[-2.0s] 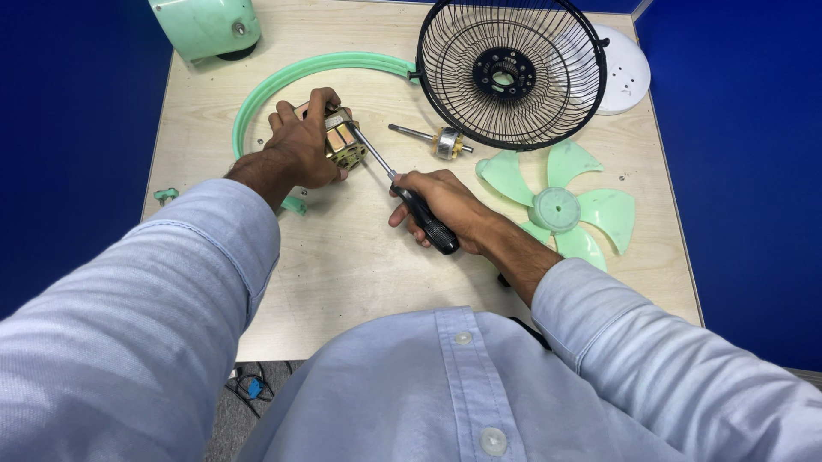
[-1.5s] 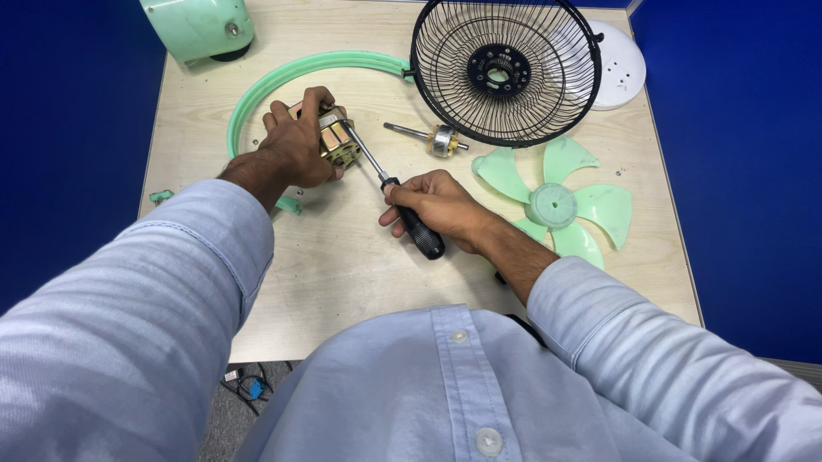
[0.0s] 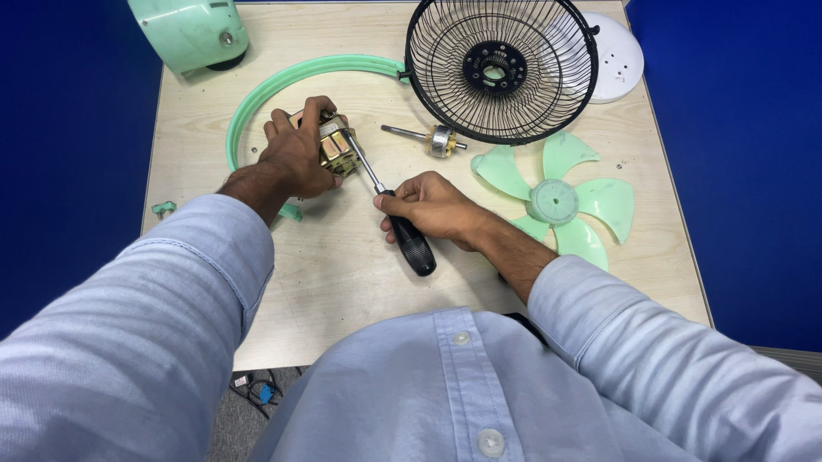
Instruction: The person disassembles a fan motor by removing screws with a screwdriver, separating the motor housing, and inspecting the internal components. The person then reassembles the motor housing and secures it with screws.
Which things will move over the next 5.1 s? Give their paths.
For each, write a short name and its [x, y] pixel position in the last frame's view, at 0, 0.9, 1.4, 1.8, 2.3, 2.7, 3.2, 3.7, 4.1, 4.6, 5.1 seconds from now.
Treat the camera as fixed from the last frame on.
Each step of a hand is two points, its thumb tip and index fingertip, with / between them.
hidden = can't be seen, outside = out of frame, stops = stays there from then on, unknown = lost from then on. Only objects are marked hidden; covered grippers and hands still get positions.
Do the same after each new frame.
left hand: [339, 189]/[331, 108] [339, 191]/[331, 109] [337, 192]/[333, 109] [335, 192]/[334, 112] [335, 191]/[334, 110] [335, 191]/[334, 111] [331, 191]/[332, 113] [328, 193]/[306, 113] stops
right hand: [379, 200]/[388, 216] [389, 202]/[398, 214] [397, 191]/[393, 214] [391, 203]/[408, 204] [394, 192]/[390, 213] [386, 204]/[394, 211] [383, 199]/[374, 223] [384, 199]/[386, 216] [380, 211]/[376, 227] [381, 213]/[385, 223] [384, 214]/[393, 222]

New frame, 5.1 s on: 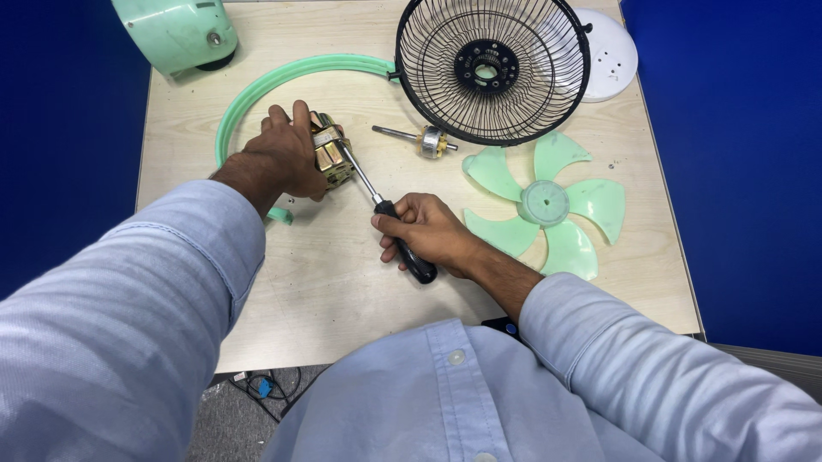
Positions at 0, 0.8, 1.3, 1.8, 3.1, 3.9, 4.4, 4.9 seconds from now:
right hand: [378, 218]/[388, 226] [378, 211]/[383, 229] [372, 227]/[379, 239] [375, 214]/[381, 231] [385, 207]/[376, 229] [389, 201]/[375, 237] [384, 212]/[377, 232] [402, 197]/[380, 233]

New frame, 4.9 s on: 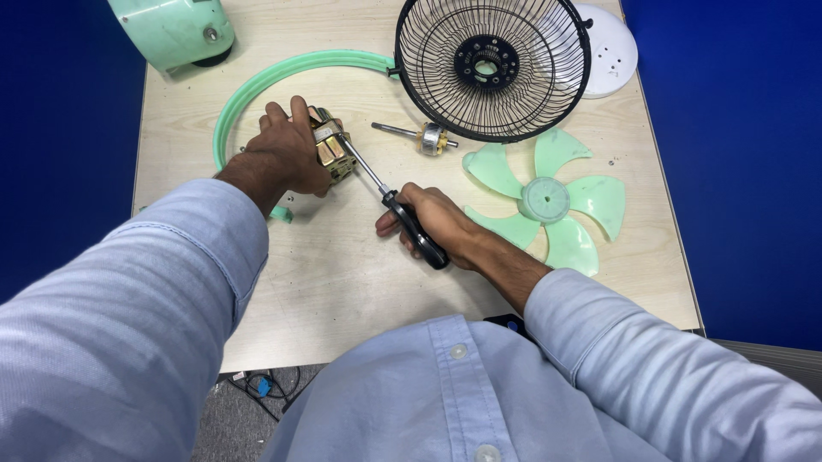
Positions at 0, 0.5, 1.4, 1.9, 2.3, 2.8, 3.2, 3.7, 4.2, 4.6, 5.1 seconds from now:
metal fan motor: [325, 145] [326, 146] [326, 146] [326, 147] [327, 147] [327, 149] [320, 157] [318, 162] stops
left hand: [322, 196]/[296, 112] [321, 197]/[298, 114] [322, 198]/[301, 115] [321, 198]/[299, 114] [322, 199]/[300, 113] [344, 197]/[330, 116] [326, 116]/[338, 124] [331, 125]/[333, 127] stops
right hand: [402, 192]/[380, 229] [380, 212]/[395, 214] [381, 218]/[375, 235] [382, 211]/[384, 226] [387, 216]/[401, 222] [402, 199]/[385, 220] [402, 204]/[388, 221] [405, 204]/[392, 223] [402, 211]/[404, 218] [397, 216]/[402, 216] [399, 213]/[411, 211]

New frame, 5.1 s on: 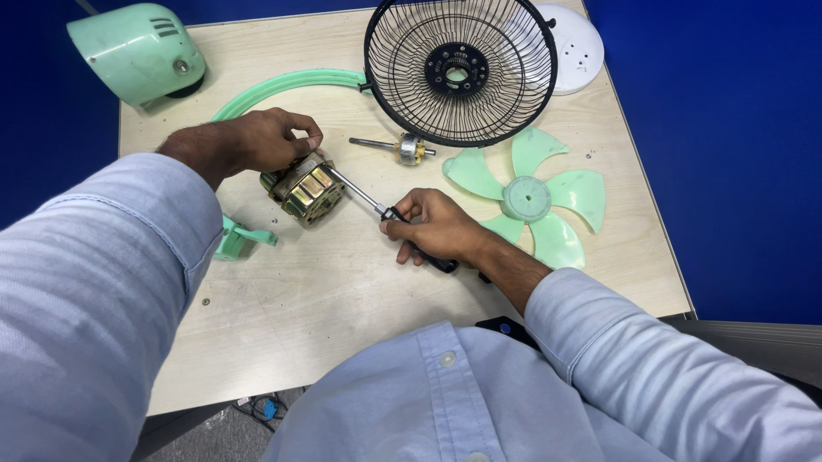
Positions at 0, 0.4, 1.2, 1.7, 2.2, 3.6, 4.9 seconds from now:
left hand: [312, 142]/[317, 150] [335, 193]/[299, 135] [322, 197]/[307, 138] [324, 199]/[306, 139] [326, 200]/[301, 133] [324, 201]/[300, 140] [323, 202]/[301, 141]
right hand: [385, 227]/[397, 223] [386, 215]/[380, 237] [383, 214]/[386, 228] [382, 214]/[391, 214] [391, 208]/[382, 227] [377, 219]/[389, 231] [387, 218]/[383, 238]

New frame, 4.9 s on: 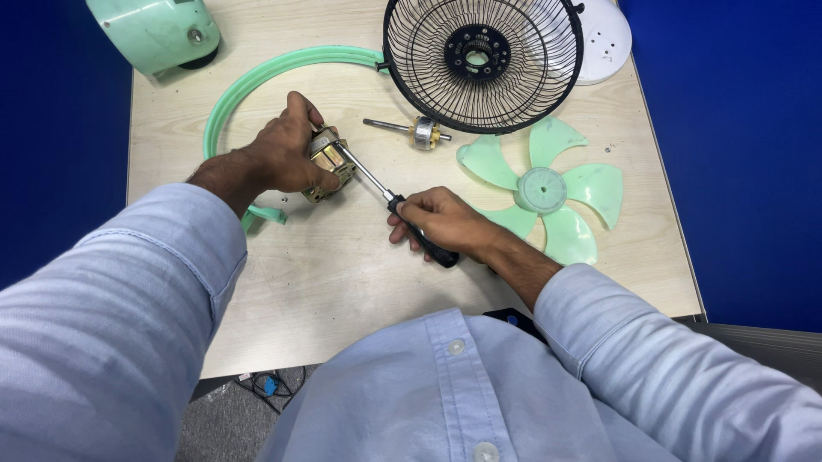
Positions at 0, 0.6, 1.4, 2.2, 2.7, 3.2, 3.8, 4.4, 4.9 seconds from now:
black-handled screwdriver: [397, 204] [390, 194] [374, 175] [370, 171] [373, 174] [373, 178] stops
metal fan motor: [324, 162] [319, 155] [296, 147] stops
left hand: [335, 187]/[315, 123] [339, 173]/[310, 116] [304, 166]/[283, 108] [303, 163]/[280, 106] [306, 165]/[283, 108] [306, 168]/[284, 110] stops
right hand: [399, 207]/[394, 227] [417, 191]/[392, 195] [395, 203]/[402, 205] [411, 179]/[384, 208] [417, 173]/[388, 202] [409, 174]/[396, 201] [387, 201]/[396, 188] [382, 201]/[390, 194] [384, 201]/[389, 192]

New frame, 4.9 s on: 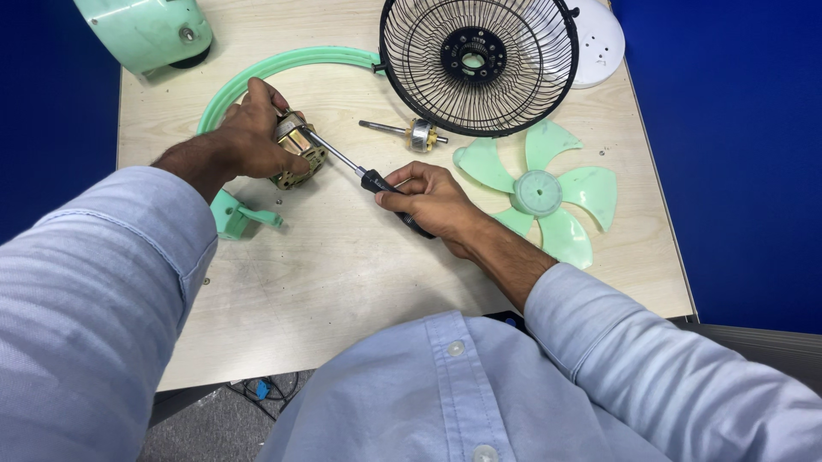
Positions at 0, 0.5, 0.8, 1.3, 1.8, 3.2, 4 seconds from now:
right hand: [379, 200]/[384, 191] [377, 198]/[374, 205] [375, 202]/[379, 199] [375, 218]/[385, 211] [380, 217]/[390, 207] [384, 192]/[367, 215] [381, 199]/[377, 203]

